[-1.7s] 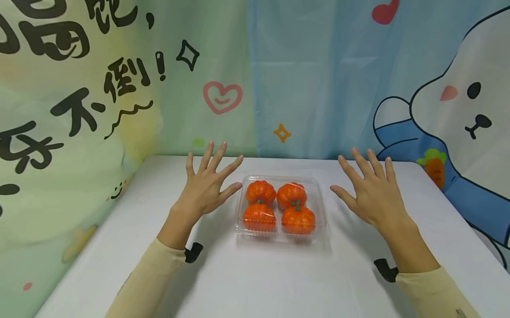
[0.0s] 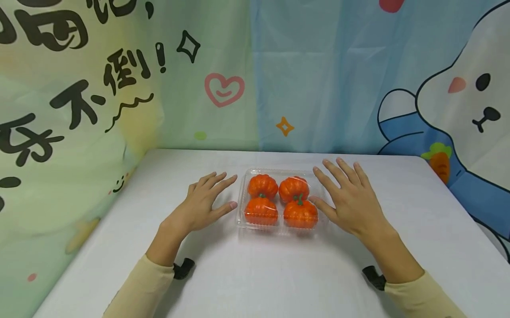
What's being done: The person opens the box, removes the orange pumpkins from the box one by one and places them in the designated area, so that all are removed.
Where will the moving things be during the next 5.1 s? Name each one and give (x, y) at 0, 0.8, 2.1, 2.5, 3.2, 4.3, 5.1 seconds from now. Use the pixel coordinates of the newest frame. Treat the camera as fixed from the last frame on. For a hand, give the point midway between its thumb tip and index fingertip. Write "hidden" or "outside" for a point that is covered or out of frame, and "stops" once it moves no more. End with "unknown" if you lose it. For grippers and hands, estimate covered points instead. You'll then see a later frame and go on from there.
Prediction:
left hand: (243, 190) (240, 200) (236, 221) (237, 222) (239, 222) stops
right hand: (318, 183) (297, 194) (268, 213) (261, 221) (260, 225) (258, 221) (261, 218)

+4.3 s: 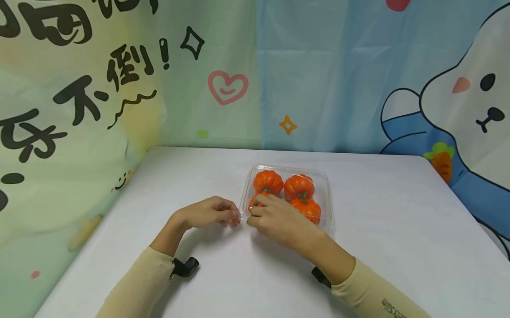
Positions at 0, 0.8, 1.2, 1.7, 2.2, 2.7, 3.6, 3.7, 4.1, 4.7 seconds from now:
clear plastic clamshell box: (287, 198) (287, 196) (287, 194) (283, 186) (286, 189) (289, 189) stops
left hand: (243, 217) (244, 217) (244, 215) (247, 217) (251, 214) (250, 212) (251, 210) (251, 210) (253, 212) (253, 214)
right hand: (262, 220) (265, 216) (265, 213) (267, 210) (268, 209) (269, 207) (269, 206) (267, 207) (269, 205) (273, 199)

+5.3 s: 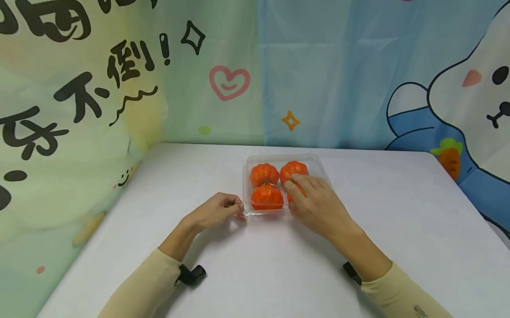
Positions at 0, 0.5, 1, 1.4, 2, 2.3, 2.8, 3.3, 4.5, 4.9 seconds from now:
right hand: (295, 191) (304, 195) (306, 195) (318, 196) (324, 197) (325, 192) (344, 163) (339, 158) (331, 158) (331, 160)

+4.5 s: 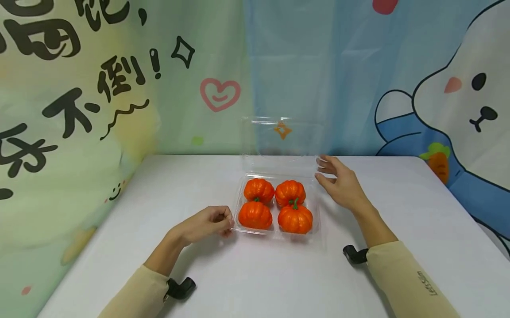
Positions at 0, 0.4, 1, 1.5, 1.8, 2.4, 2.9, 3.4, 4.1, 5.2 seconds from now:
clear plastic clamshell box: (278, 187) (278, 189) (277, 193) (277, 195) stops
right hand: (322, 164) (321, 166) (321, 170) (319, 172) (319, 173) (317, 175) (307, 192) (305, 203) (302, 217) (301, 220)

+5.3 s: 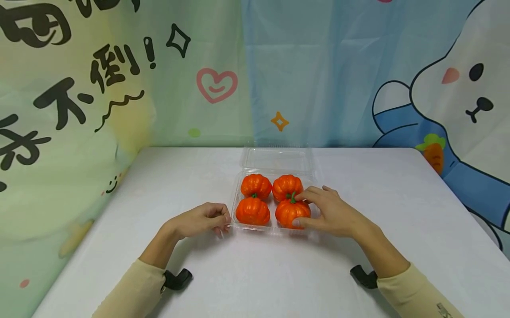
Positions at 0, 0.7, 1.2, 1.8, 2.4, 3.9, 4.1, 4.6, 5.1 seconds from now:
small orange pumpkin: (292, 214) (296, 203) (307, 181) (323, 167) (344, 156) (363, 157) stops
right hand: (300, 210) (305, 201) (316, 183) (331, 170) (351, 158) (369, 154) (368, 156) (368, 152) (364, 154)

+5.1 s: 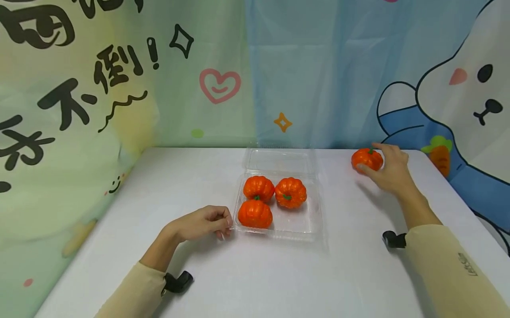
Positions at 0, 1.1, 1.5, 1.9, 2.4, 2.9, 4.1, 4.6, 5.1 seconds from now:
small orange pumpkin: (291, 193) (291, 193) (291, 193) (291, 193) (291, 193) (290, 194) (290, 192) (296, 181) (320, 175)
right hand: (368, 156) (329, 165) (323, 171) (315, 179) (304, 189) (297, 195) (297, 194) (306, 184) (329, 178)

